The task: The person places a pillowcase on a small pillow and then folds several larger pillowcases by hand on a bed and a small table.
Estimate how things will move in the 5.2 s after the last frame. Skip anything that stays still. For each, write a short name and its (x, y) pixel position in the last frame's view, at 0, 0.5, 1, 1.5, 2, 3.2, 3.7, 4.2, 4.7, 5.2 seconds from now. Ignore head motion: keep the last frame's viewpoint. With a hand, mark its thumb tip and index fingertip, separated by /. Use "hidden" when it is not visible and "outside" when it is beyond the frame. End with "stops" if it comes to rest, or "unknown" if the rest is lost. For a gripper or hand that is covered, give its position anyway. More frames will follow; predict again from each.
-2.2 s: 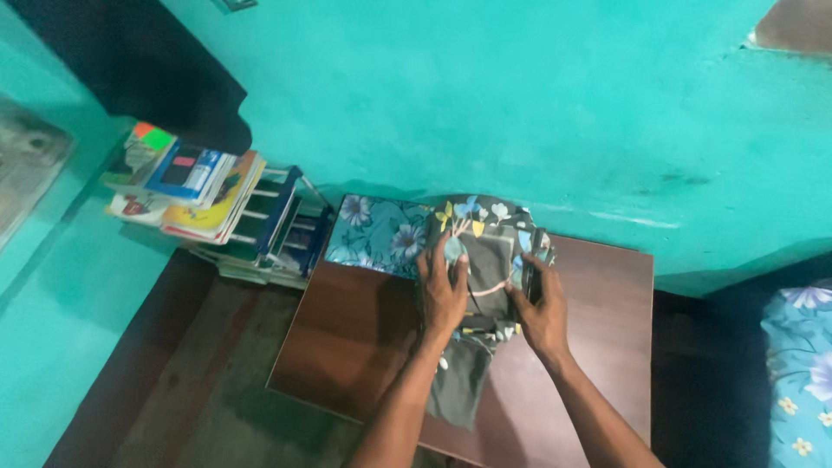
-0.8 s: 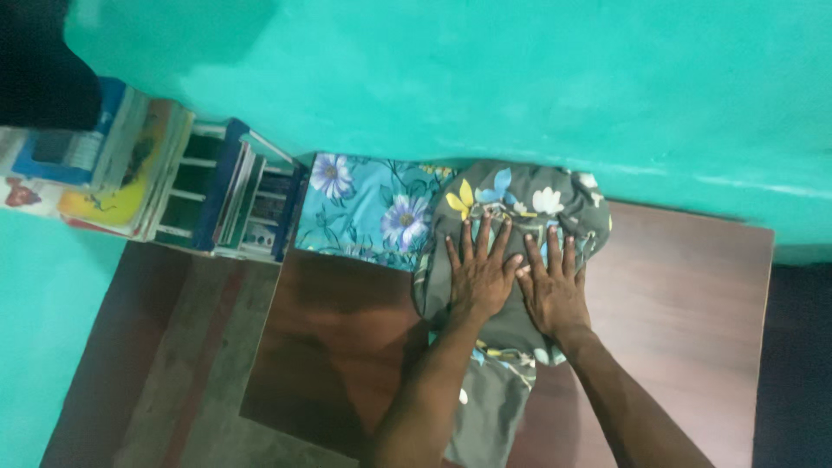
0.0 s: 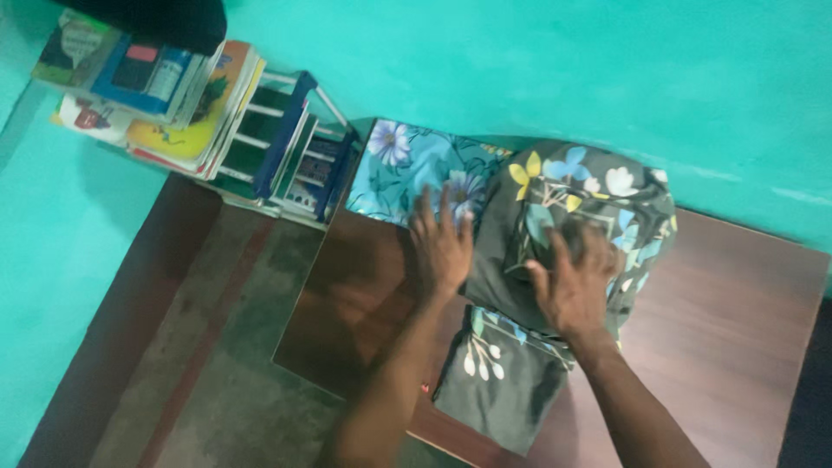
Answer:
blue floral pillowcase: (419, 172) (419, 172) (419, 172) (419, 172) (419, 172) (419, 172) (423, 179) (382, 236) (386, 275) (391, 303)
small folded grey floral pillowcase: (575, 241) (575, 241) (566, 255) (566, 246) (560, 262) (498, 342) (542, 364) stops
left hand: (470, 215)/(445, 184) (395, 208)/(342, 190) (511, 221)/(494, 205) (547, 234)/(511, 225) (537, 256)/(517, 251) (467, 358)/(465, 315) (422, 241)/(415, 201) (390, 296)/(388, 265) (352, 264)/(329, 239) (345, 295)/(360, 282)
right hand: (530, 266)/(549, 228) (413, 245)/(421, 209) (570, 247)/(625, 242) (587, 253)/(641, 249) (602, 294)/(611, 292) (470, 364)/(498, 340) (390, 308)/(401, 280) (397, 287)/(413, 269) (392, 291)/(435, 287) (409, 305)/(411, 299)

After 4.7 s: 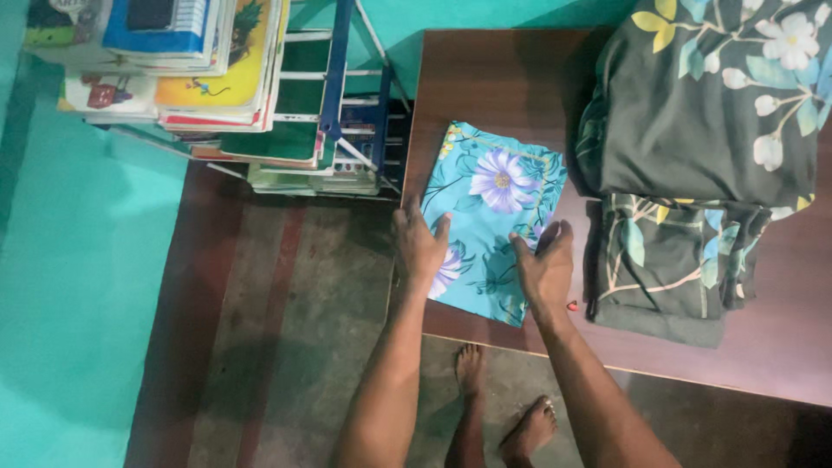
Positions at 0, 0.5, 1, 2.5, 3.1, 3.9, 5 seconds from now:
blue floral pillowcase: (487, 221) (500, 255) (664, 332) hidden hidden hidden hidden
left hand: (448, 218)/(412, 196) (451, 255)/(459, 236) (551, 282)/(530, 223) unknown
right hand: (513, 235)/(560, 218) (537, 246)/(530, 239) (745, 321)/(757, 251) unknown

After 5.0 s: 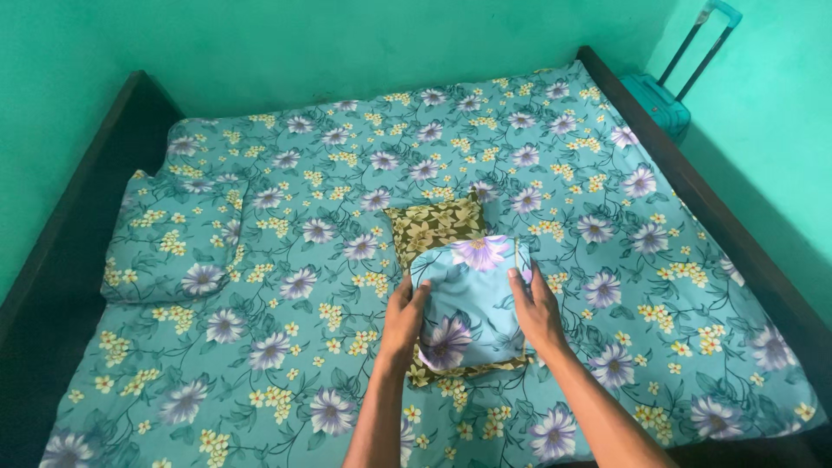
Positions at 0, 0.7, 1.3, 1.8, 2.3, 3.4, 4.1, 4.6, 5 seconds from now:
blue floral pillowcase: (471, 302) (480, 269) (454, 289) (443, 288) (453, 284) (471, 230) (456, 276) (462, 224) (469, 222)
left hand: (425, 285)/(420, 275) (448, 255)/(446, 246) (449, 295)/(440, 286) (472, 298)/(465, 298) (466, 286)/(462, 286) (401, 231)/(408, 236) (397, 289)/(406, 303) (396, 235)/(402, 252) (475, 282)/(475, 300)
right hand: (512, 274)/(524, 260) (520, 254)/(526, 243) (491, 300)/(491, 298) (479, 293)/(476, 291) (471, 292)/(473, 284) (539, 229)/(548, 221) (524, 292)/(527, 293) (505, 187)/(503, 184) (524, 157)/(525, 151)

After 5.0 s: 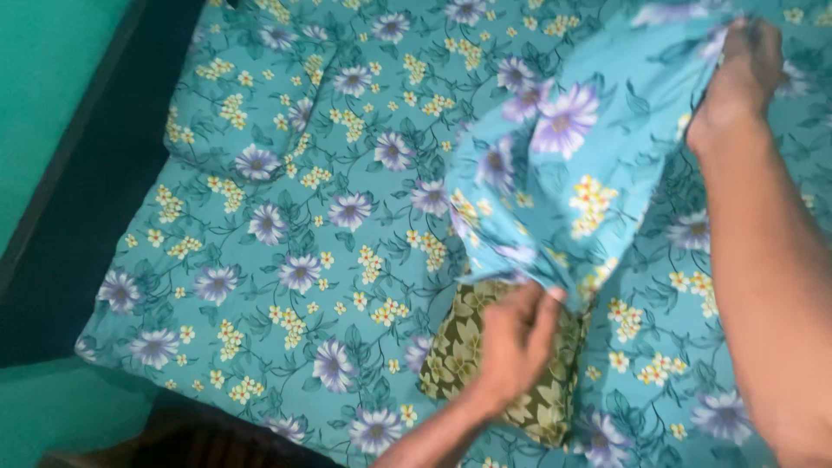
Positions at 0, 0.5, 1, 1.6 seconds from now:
blue floral pillowcase: (566, 162) (530, 232) (531, 226) (537, 219)
left hand: (554, 294)/(547, 318) (550, 315)/(549, 316) (449, 248)/(432, 245) (464, 254)/(470, 261)
right hand: (724, 20)/(731, 4) (609, 242)/(617, 239) (580, 302)/(587, 305) (612, 297)/(615, 293)

